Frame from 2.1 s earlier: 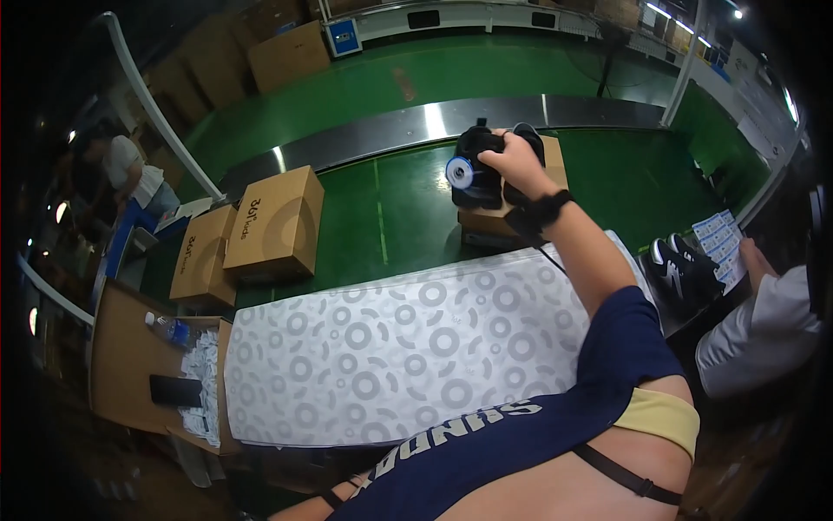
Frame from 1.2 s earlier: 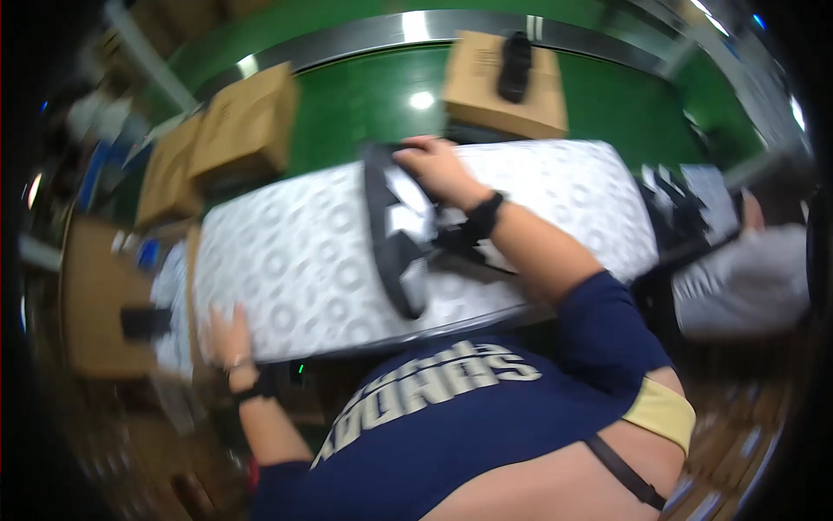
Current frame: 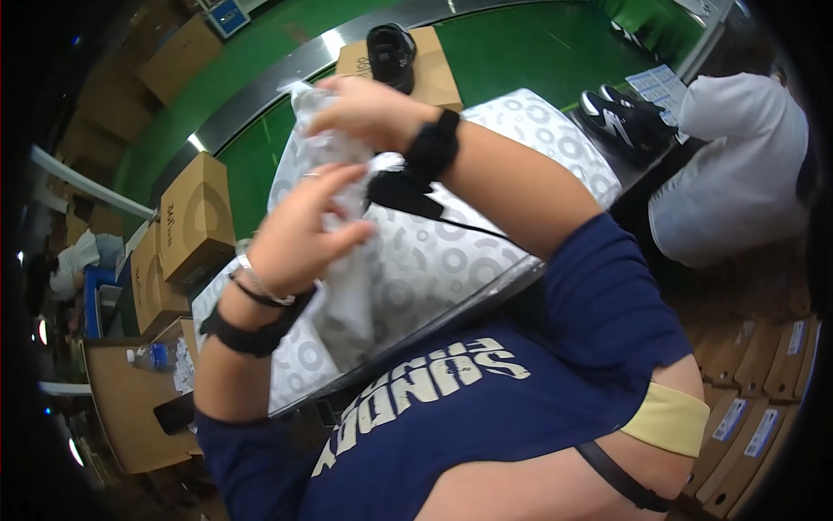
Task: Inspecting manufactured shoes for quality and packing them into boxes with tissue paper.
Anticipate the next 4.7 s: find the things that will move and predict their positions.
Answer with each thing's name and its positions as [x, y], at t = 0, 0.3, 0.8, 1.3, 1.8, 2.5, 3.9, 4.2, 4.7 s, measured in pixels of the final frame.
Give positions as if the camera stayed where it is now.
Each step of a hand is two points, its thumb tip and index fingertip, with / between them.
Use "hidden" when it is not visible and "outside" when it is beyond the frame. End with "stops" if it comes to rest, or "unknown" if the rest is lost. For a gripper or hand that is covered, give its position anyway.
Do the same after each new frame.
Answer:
black and silver sneaker: [392, 57] [392, 57] [381, 61] [449, 143] [424, 220] [424, 220] hidden hidden hidden
patterned white tissue sheet: [377, 247] [395, 249] [411, 245] [387, 245] [393, 262] [391, 260] [381, 246] stops
brown 361 kids shoebox: [404, 76] [404, 76] [404, 76] [404, 76] [404, 76] [404, 76] [365, 92] [308, 131] [326, 121]
left hand: [345, 222]/[343, 168] [363, 234]/[359, 191] [440, 232]/[435, 185] [461, 233]/[450, 211] [336, 284]/[327, 247] [336, 278]/[329, 246] [306, 235]/[271, 215] [263, 173]/[273, 181] [274, 161]/[300, 177]
right hand: [309, 130]/[319, 107] [444, 154]/[441, 133] [385, 58]/[387, 49] [474, 138]/[457, 126] [554, 186]/[562, 163] [561, 178]/[566, 167] [401, 99]/[392, 85] [364, 146]/[349, 129] [420, 83]/[417, 100]

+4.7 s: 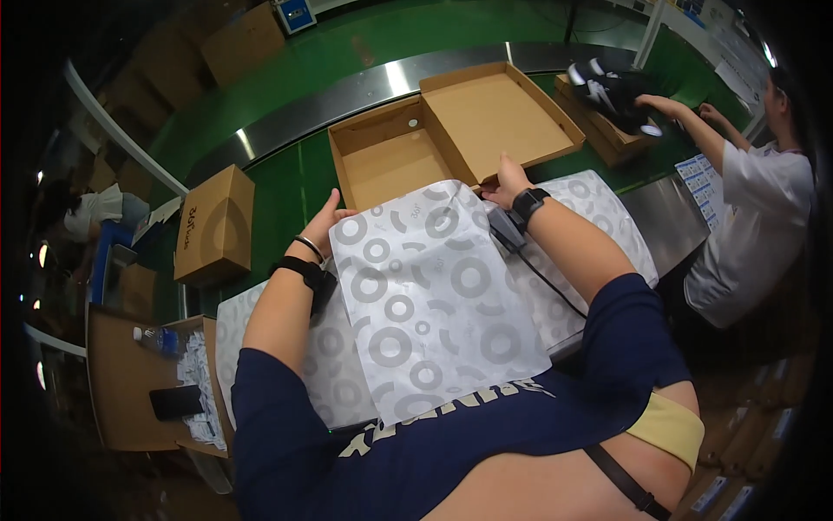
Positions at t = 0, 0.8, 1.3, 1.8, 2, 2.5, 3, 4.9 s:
patterned white tissue sheet: [433, 300] [405, 152] [373, 159] [373, 159] [373, 159] [373, 159] hidden hidden
brown 361 kids shoebox: [397, 159] [387, 170] [387, 170] [387, 170] [387, 170] [388, 156] [371, 176] [326, 174]
black and silver sneaker: [608, 100] [608, 100] [608, 100] [608, 100] [608, 100] [608, 100] [594, 104] [341, 305]
black and silver sneaker: [627, 85] [627, 85] [627, 85] [627, 85] [627, 85] [627, 85] [617, 96] [442, 124]
brown 361 kids shoebox: [603, 125] [603, 125] [603, 125] [603, 125] [603, 125] [603, 125] [595, 127] [438, 151]
left hand: [342, 189]/[362, 210] [344, 160]/[343, 143] [220, 267]/[216, 266] [199, 383]/[200, 382] [179, 365]/[181, 365] [290, 174]/[335, 191] [363, 237]/[341, 190] [291, 262]/[314, 244]
right hand: [499, 146]/[489, 160] [447, 153]/[439, 155] [459, 239]/[440, 207] [473, 244]/[462, 215] [480, 238]/[470, 208] [450, 208]/[449, 172] [609, 146]/[630, 164] [292, 206]/[292, 173]

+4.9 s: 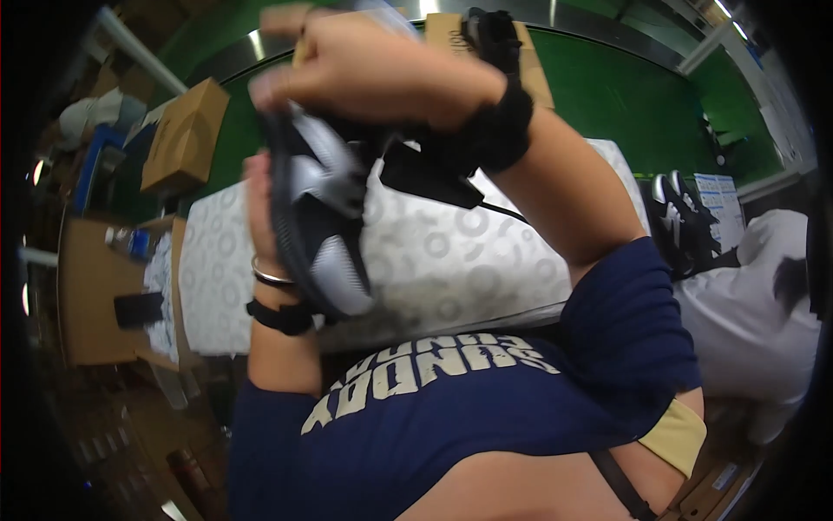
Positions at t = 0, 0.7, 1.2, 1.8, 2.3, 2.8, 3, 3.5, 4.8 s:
black and silver sneaker: [316, 208] [326, 250] [388, 229] [364, 260] hidden hidden hidden hidden hidden
black and silver sneaker: [495, 42] [495, 42] [495, 42] [495, 42] [495, 42] [479, 52] [495, 67] [516, 186] [478, 233]
patterned white tissue sheet: [416, 254] [416, 254] [378, 230] [300, 221] [439, 231] [442, 235] [447, 237] [436, 224] [491, 213]
left hand: [275, 156]/[305, 140] [298, 226]/[298, 204] [230, 299]/[202, 299] [294, 254]/[278, 205] [451, 227]/[457, 178] [516, 248]/[535, 188] [507, 238]/[527, 181] [543, 341]/[547, 318] [383, 225]/[382, 188]
right hand: [285, 86]/[296, 55] [338, 183]/[351, 146] [401, 166]/[404, 149] [307, 148]/[333, 124] [515, 182]/[508, 165] [469, 65]/[489, 43] [502, 77]/[507, 47] [535, 242]/[539, 213] [601, 247]/[607, 237]

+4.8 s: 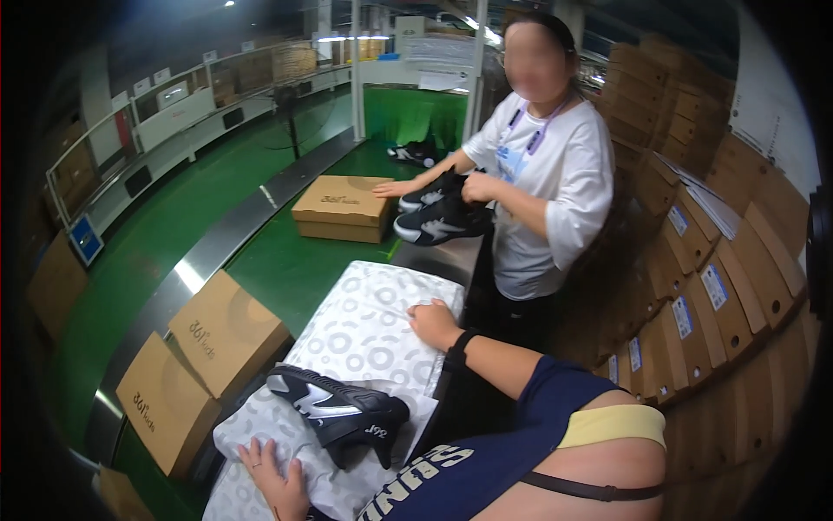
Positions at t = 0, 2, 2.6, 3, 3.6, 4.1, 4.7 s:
patterned white tissue sheet: [338, 391] [347, 400] [299, 452] [322, 442] [311, 422] [311, 422] [253, 384]
brown 361 kids shoebox: [228, 333] [228, 333] [228, 333] [215, 349] [214, 332] [226, 340] [226, 340]
left hand: [294, 463]/[270, 445] [228, 417]/[210, 399] [217, 432]/[210, 420] [272, 471]/[223, 446] [181, 380]/[190, 380] [214, 422]/[203, 415] [242, 443]/[208, 415]
right hand: [413, 323]/[409, 314] [229, 354]/[217, 343] [348, 459]/[320, 462] [267, 346]/[247, 337] [254, 336]/[253, 297] [303, 328]/[310, 318] [305, 382]/[282, 366]

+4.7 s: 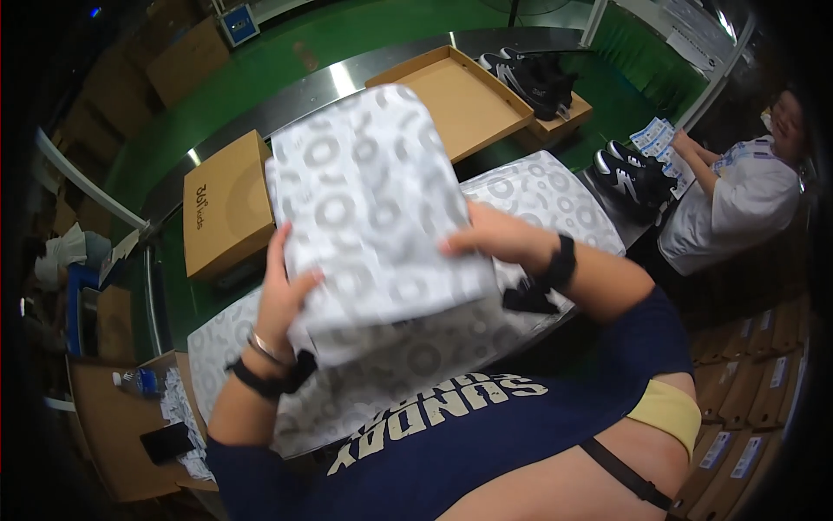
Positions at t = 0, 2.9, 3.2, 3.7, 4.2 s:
patterned white tissue sheet: [374, 215] [318, 172] [329, 166] [301, 205] hidden
brown 361 kids shoebox: [436, 111] [436, 111] [352, 152] [307, 160] [336, 157]
right hand: [440, 247]/[419, 212] [429, 221]/[442, 197] [425, 152]/[427, 149] [358, 147]/[396, 155] [364, 169]/[395, 155]

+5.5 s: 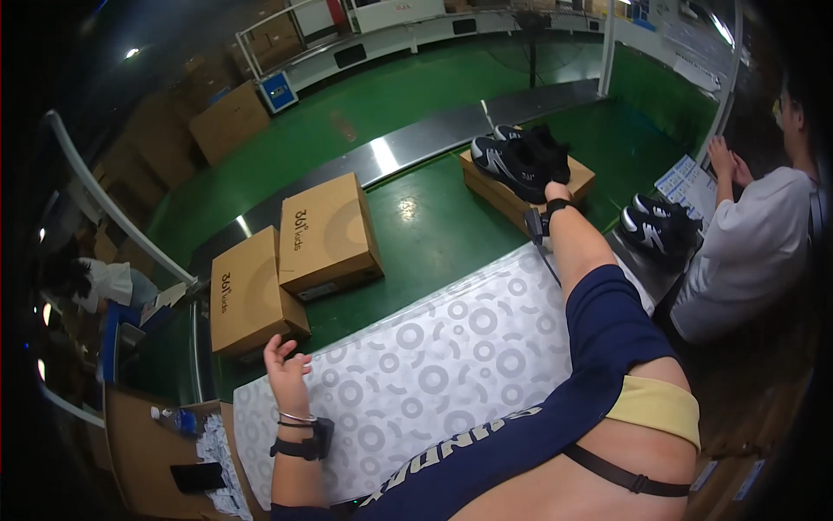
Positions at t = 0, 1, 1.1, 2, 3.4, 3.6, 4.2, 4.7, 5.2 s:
black and silver sneaker: [510, 167] [400, 211] [402, 245] [391, 447] hidden hidden hidden hidden hidden
black and silver sneaker: [536, 150] [437, 186] [437, 186] [437, 186] [437, 186] [437, 186] [505, 262] [512, 311] [496, 356]
brown 361 kids shoebox: [525, 189] [439, 239] stops
patterned white tissue sheet: [429, 378] [429, 378] [429, 378] [413, 393] [446, 357] [459, 354] [449, 370] [439, 359] [447, 378]
left hand: [296, 356]/[277, 336] [399, 389]/[387, 361] [400, 382]/[375, 347] [295, 467]/[267, 469] [468, 348]/[473, 319] [501, 341]/[503, 293] [519, 347]/[508, 289] [514, 439]/[534, 405] [438, 399]/[428, 362]
right hand: [544, 186]/[557, 195] [429, 187]/[427, 174] [443, 200]/[437, 187] [393, 315]/[395, 305] [493, 261]/[488, 255] [460, 195]/[468, 179] [544, 226]/[522, 215] [528, 359]/[521, 342] [590, 316]/[594, 302]

